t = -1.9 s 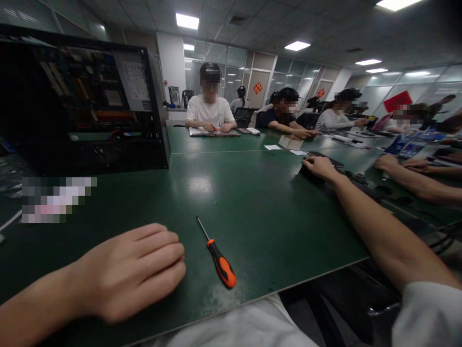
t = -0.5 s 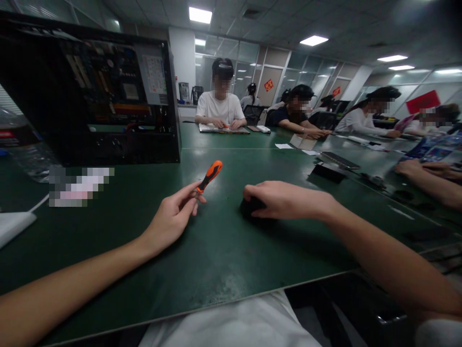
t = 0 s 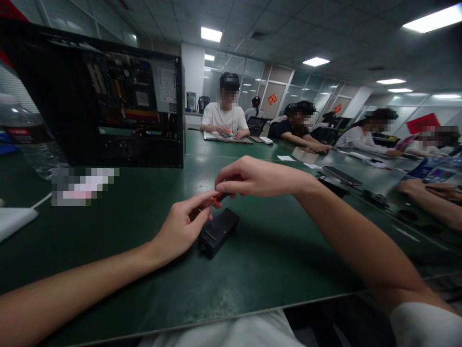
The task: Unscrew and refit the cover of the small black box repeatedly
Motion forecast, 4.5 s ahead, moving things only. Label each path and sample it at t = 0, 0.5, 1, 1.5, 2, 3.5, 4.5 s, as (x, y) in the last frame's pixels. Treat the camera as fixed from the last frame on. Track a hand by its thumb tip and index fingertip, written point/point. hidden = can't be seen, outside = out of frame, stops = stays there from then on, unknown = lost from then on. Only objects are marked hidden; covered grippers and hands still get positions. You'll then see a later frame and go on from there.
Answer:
orange and black screwdriver: (219, 197) (258, 183) (242, 187) (244, 190) (240, 187) (253, 184) (283, 213)
small black box: (219, 232) (218, 225) (219, 223) (216, 224) (213, 224) (220, 231) (222, 230)
left hand: (213, 208)/(219, 190) (219, 231)/(227, 212) (223, 232)/(223, 214) (214, 235)/(213, 212) (210, 230)/(212, 215) (228, 237)/(231, 220) (229, 237)/(230, 222)
right hand: (220, 187)/(219, 188) (259, 191)/(251, 191) (245, 194)/(237, 198) (245, 197)/(238, 201) (228, 195)/(224, 196) (248, 194)/(240, 194) (283, 215)/(267, 216)

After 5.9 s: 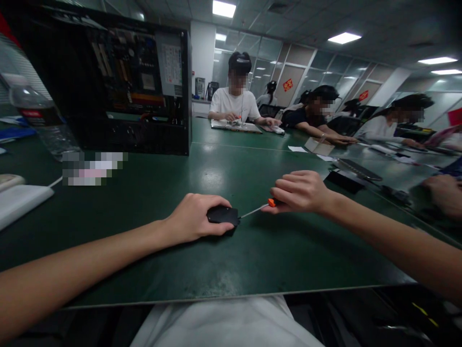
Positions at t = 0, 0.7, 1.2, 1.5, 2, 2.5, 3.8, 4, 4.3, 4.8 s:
orange and black screwdriver: (276, 200) (249, 195) (254, 208) (260, 201) (254, 205) (253, 198) (230, 214) (230, 214) (230, 214) (222, 229)
small black box: (223, 219) (222, 218) (223, 218) (220, 218) (219, 216) (224, 217) (368, 197) (377, 200) (382, 196) (382, 196)
flat black box cover: (223, 214) (222, 213) (223, 213) (220, 212) (220, 210) (225, 203) (217, 197) (220, 200) (222, 207) (292, 180)
left hand: (231, 227)/(230, 212) (232, 225)/(230, 210) (233, 227)/(232, 209) (225, 225)/(225, 209) (215, 220)/(216, 205) (222, 213)/(221, 200) (213, 198)/(212, 201) (215, 202)/(214, 208) (217, 208)/(214, 215) (224, 232)/(234, 223)
right hand: (262, 210)/(279, 199) (243, 208)/(246, 193) (243, 217)/(253, 212) (250, 212)/(255, 204) (250, 210)/(244, 203) (250, 204)/(246, 199) (362, 197)/(368, 192) (361, 191)/(370, 192) (252, 193)/(238, 191) (300, 185)/(288, 181)

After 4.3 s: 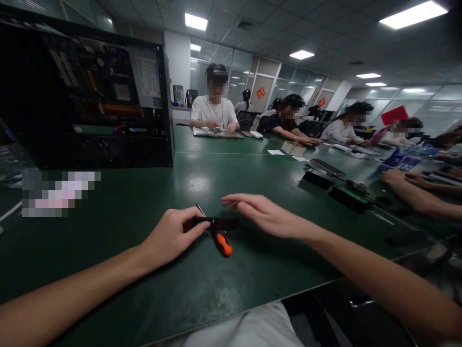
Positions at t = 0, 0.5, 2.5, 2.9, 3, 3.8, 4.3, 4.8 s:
orange and black screwdriver: (219, 238) (217, 250) (217, 246) (203, 236) (204, 227) (204, 197) (235, 179) (233, 181)
small black box: (318, 180) (318, 180) (318, 180) (302, 179) (299, 178) (215, 235) (214, 229) (212, 232)
flat black box cover: (215, 222) (276, 185) (345, 188) (347, 190) (348, 190) (358, 198) stops
flat black box cover: (319, 175) (319, 175) (319, 175) (302, 174) (299, 173) (214, 229) (213, 225) (211, 227)
left hand: (210, 224)/(207, 230) (220, 247)/(228, 236) (219, 275)/(225, 249) (215, 255)/(214, 240) (213, 245)/(214, 231) (216, 214)/(212, 196) (216, 237)/(222, 219) (214, 237)/(222, 218)
right hand: (243, 204)/(229, 202) (285, 191)/(274, 187) (341, 189)/(347, 184) unknown

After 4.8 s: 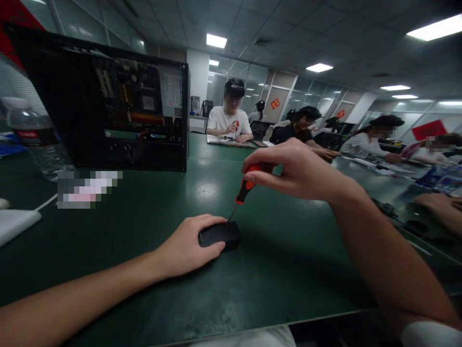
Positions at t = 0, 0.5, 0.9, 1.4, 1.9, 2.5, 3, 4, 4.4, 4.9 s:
orange and black screwdriver: (245, 188) (243, 189) (241, 188) (235, 200) (233, 202) (262, 216) (273, 215) (273, 220) stops
left hand: (222, 242)/(230, 225) (222, 242)/(230, 224) (219, 248)/(224, 226) (210, 249)/(215, 227) (211, 248)/(216, 228) (224, 244)/(229, 227) (229, 244)/(229, 226) stops
right hand: (245, 179)/(244, 178) (245, 182)/(243, 179) (239, 195)/(238, 186) (232, 207)/(231, 194) (230, 208)/(228, 194) (271, 222)/(256, 220) (264, 224)/(272, 220) (263, 229)/(271, 225) stops

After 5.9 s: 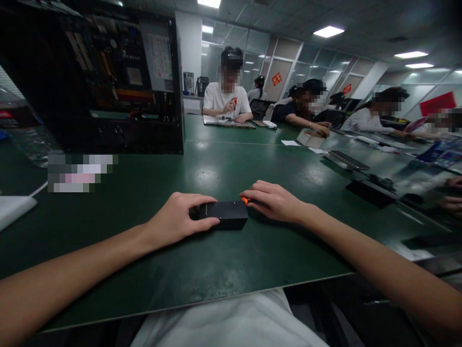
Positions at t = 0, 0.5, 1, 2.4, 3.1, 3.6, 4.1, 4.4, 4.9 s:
orange and black screwdriver: (248, 200) (258, 187) (247, 193) (249, 191) stops
small black box: (222, 215) (223, 215) (224, 216) (225, 220) (231, 220) (329, 151) (340, 166) stops
flat black box cover: (224, 209) (224, 209) (225, 210) (219, 187) (204, 179) (227, 204) (228, 206) (227, 207) (321, 138)
left hand: (218, 221)/(218, 205) (217, 221)/(218, 204) (219, 223)/(220, 206) (212, 190)/(211, 197) (208, 185)/(209, 190) (232, 207)/(230, 219) (229, 217)/(228, 219) (223, 210)/(221, 211) (221, 207)/(222, 205)
right hand: (249, 204)/(242, 197) (257, 190)/(249, 186) (248, 196)/(241, 190) (248, 197)/(243, 189) (234, 231)/(222, 203) (326, 157)/(331, 146) (293, 151)/(284, 149) (235, 196)/(217, 206) (300, 157)/(296, 152)

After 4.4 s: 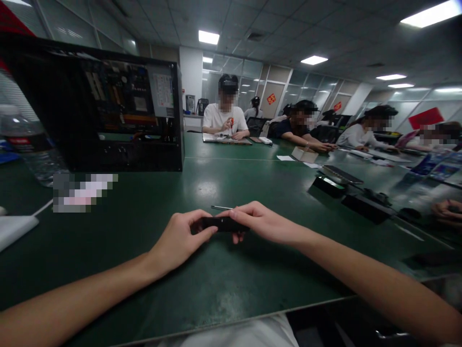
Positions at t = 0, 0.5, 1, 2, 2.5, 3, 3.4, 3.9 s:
orange and black screwdriver: (235, 209) (235, 209) (235, 209) (235, 209) (235, 209) (235, 209) (235, 209) (245, 210)
small black box: (365, 209) hidden hidden hidden hidden hidden (235, 225) (221, 234)
flat black box cover: (367, 203) hidden hidden hidden hidden hidden (234, 218) (221, 228)
flat black box cover: (222, 225) (302, 162) (329, 176) (323, 177) (325, 176) (327, 182) stops
left hand: (218, 228)/(216, 229) (216, 225)/(218, 222) (216, 229)/(218, 232) (216, 236)/(220, 237) (216, 239)/(221, 242) (214, 235)/(220, 237) (217, 228)/(218, 206) (220, 235)/(224, 218)
right hand: (228, 215)/(212, 223) (294, 174)/(290, 169) (325, 181)/(329, 178) (322, 181)/(325, 178) (323, 177)/(328, 179) unknown

